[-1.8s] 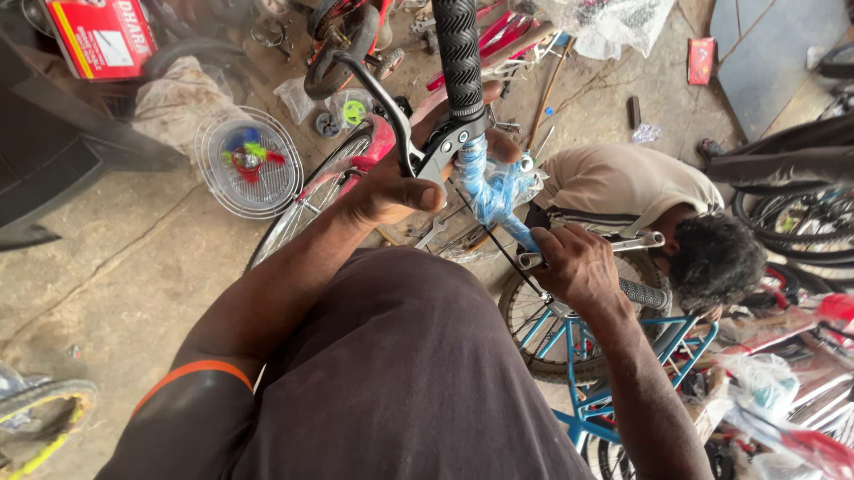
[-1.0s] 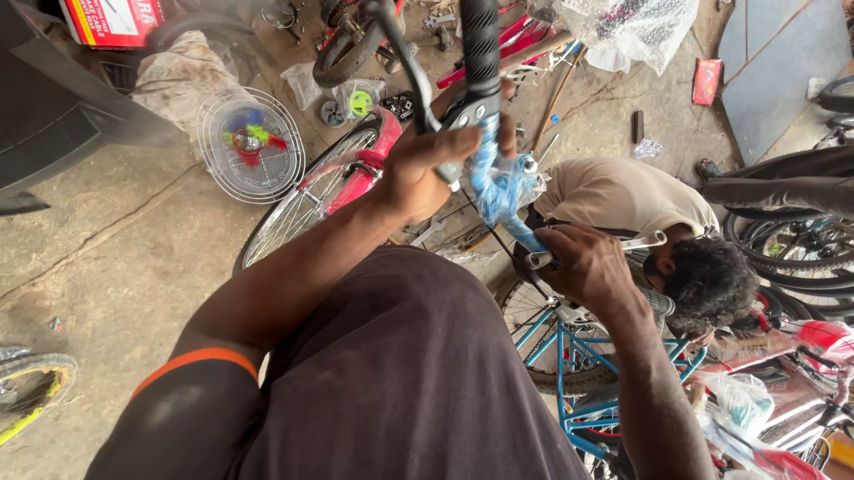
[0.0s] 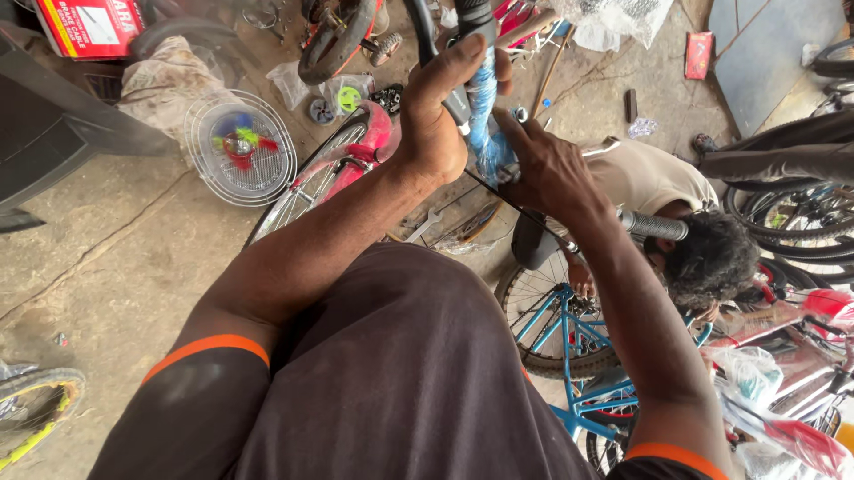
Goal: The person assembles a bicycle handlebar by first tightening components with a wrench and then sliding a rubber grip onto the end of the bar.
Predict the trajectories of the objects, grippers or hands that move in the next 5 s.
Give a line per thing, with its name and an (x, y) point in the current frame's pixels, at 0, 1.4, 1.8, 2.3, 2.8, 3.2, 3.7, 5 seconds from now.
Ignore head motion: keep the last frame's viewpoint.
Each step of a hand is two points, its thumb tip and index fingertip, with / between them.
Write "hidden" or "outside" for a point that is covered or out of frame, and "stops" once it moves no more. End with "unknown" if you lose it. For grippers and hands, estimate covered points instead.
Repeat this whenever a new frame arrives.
pink bicycle with blue wrapped handlebar: (491, 157) (481, 151) (474, 141) (471, 133) (466, 133) (471, 145) (472, 132) (468, 125)
silver ring wrench: hidden (543, 156) (535, 164) (541, 156) (540, 161) (533, 150) hidden (692, 189)
left hand: (463, 51)/(494, 60) (454, 67)/(476, 52) (457, 10)/(484, 24) (412, 132)/(409, 124) (390, 128)/(399, 154) (403, 157)/(406, 162) (489, 74)/(476, 51) (463, 68)/(460, 61)
right hand: (505, 189)/(509, 107) (487, 162)/(479, 112) (473, 146)/(475, 109) (474, 142)/(481, 117) (469, 140)/(476, 117) (473, 147)/(473, 114) (462, 158)/(476, 119) (683, 160)/(679, 142)

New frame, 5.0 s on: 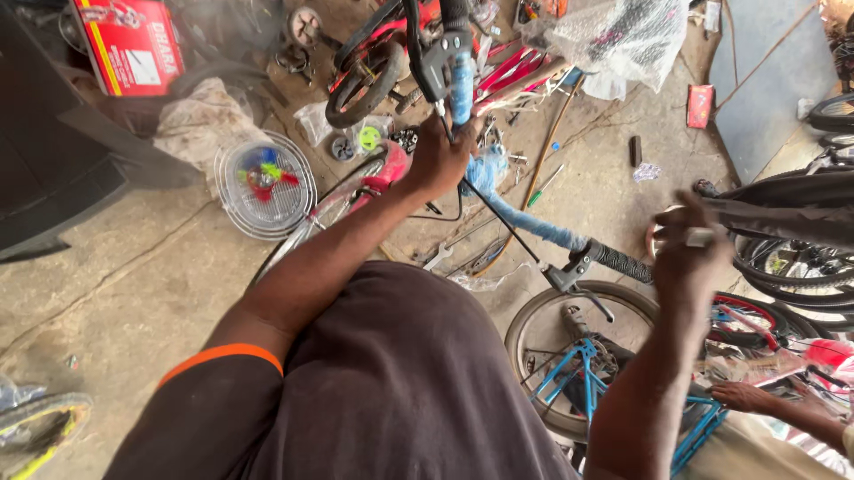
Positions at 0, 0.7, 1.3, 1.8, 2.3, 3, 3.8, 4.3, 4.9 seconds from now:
pink bicycle with blue wrapped handlebar: (480, 173) (465, 164) (402, 116) (325, 96) (332, 171) (479, 193) (486, 204) (514, 250) (521, 308)
silver ring wrench: (691, 237) (620, 219) (698, 303) (525, 291) (555, 246) (498, 110) (482, 155) (488, 186) (512, 211)
left hand: (477, 124)/(474, 118) (451, 104)/(449, 105) (367, 38)/(362, 40) (289, 49)/(284, 49) (298, 123)/(291, 119) (470, 154)/(448, 151) (506, 316)/(502, 315) (631, 320)/(595, 319) (607, 360)/(579, 377)
right hand: (681, 210)/(676, 193) (606, 207)/(600, 203) (712, 283)/(710, 262) (520, 295)/(508, 291) (547, 263)/(534, 256) (512, 103)/(511, 82) (489, 168)/(479, 161) (490, 203)/(491, 204) (518, 232)/(507, 232)

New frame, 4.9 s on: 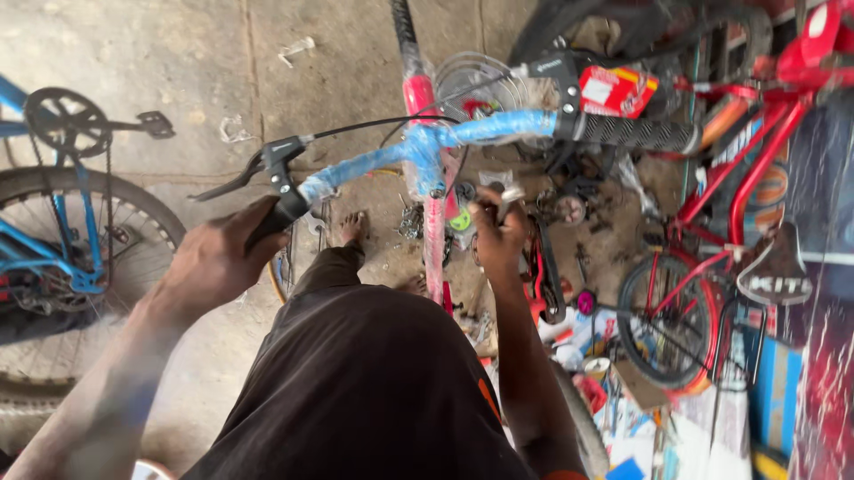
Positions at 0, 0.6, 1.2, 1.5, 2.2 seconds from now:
pink bicycle with blue wrapped handlebar: (424, 149) (432, 150) (438, 150) (443, 157) (455, 150)
silver ring wrench: (504, 204) (446, 199) (443, 186) (440, 182) (474, 187)
left hand: (288, 242)/(277, 197) (303, 234)/(294, 197) (304, 234)/(297, 196) (308, 234)/(301, 204) (325, 234)/(319, 191)
right hand: (473, 207)/(480, 194) (435, 197)/(445, 185) (441, 182)/(457, 183) (443, 182)/(456, 180) (467, 203)/(467, 186)

